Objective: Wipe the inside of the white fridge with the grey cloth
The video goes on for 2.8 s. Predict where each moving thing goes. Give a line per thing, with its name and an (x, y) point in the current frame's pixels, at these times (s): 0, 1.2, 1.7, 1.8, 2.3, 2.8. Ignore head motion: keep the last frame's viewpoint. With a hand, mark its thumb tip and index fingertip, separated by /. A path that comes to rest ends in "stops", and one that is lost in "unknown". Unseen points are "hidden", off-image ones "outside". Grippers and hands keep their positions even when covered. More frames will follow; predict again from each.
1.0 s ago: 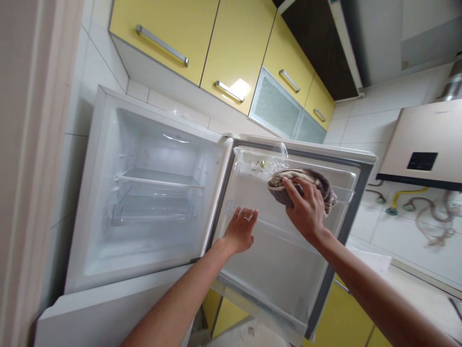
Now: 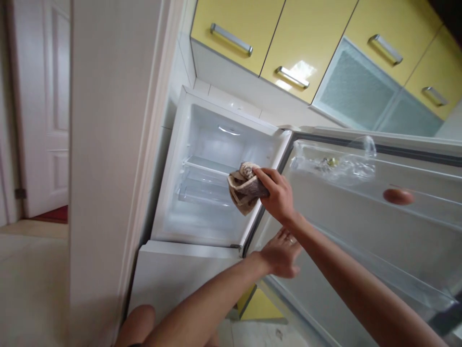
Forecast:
grey patterned cloth: (245, 188) (193, 238) (188, 240) (187, 237) (199, 228) (210, 241)
left hand: (299, 272)/(306, 236) (195, 244)/(181, 229) (182, 248)/(173, 235) (180, 244)/(173, 233) (199, 240)/(193, 231) (197, 234)/(196, 231)
right hand: (265, 189)/(252, 169) (195, 234)/(197, 223) (185, 245)/(187, 233) (187, 241)/(191, 225) (200, 235)/(202, 227) (212, 232)/(211, 233)

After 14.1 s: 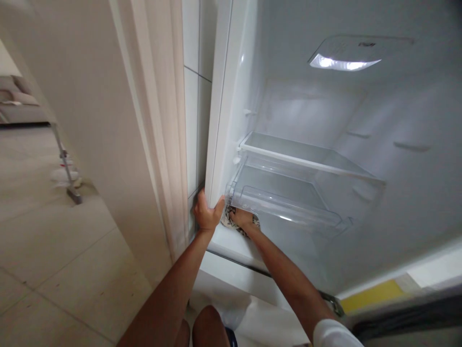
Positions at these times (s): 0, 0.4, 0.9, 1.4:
grey patterned cloth: (238, 220) (234, 246) (258, 307) (286, 338)
left hand: (221, 196)/(206, 189) (221, 196)/(208, 189) (216, 211)/(206, 198) outside/(280, 340)
right hand: (230, 210)/(230, 204) (232, 238)/(231, 222) (287, 288)/(286, 272) (298, 343)/(306, 318)

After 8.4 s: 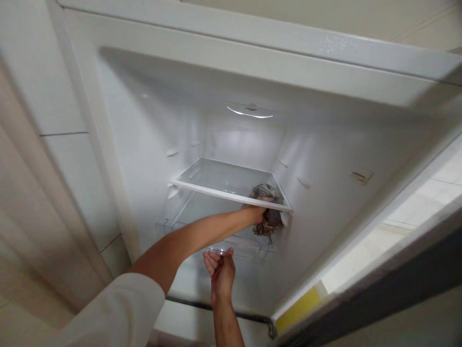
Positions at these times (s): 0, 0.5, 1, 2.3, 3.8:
grey patterned cloth: (268, 209) (271, 226) hidden (209, 233) hidden
left hand: (274, 193)/(278, 199) (272, 215)/(275, 218) unknown
right hand: (231, 247)/(219, 252) (231, 244)/(220, 252) (230, 245)/(219, 253) (219, 228)/(228, 219) unknown

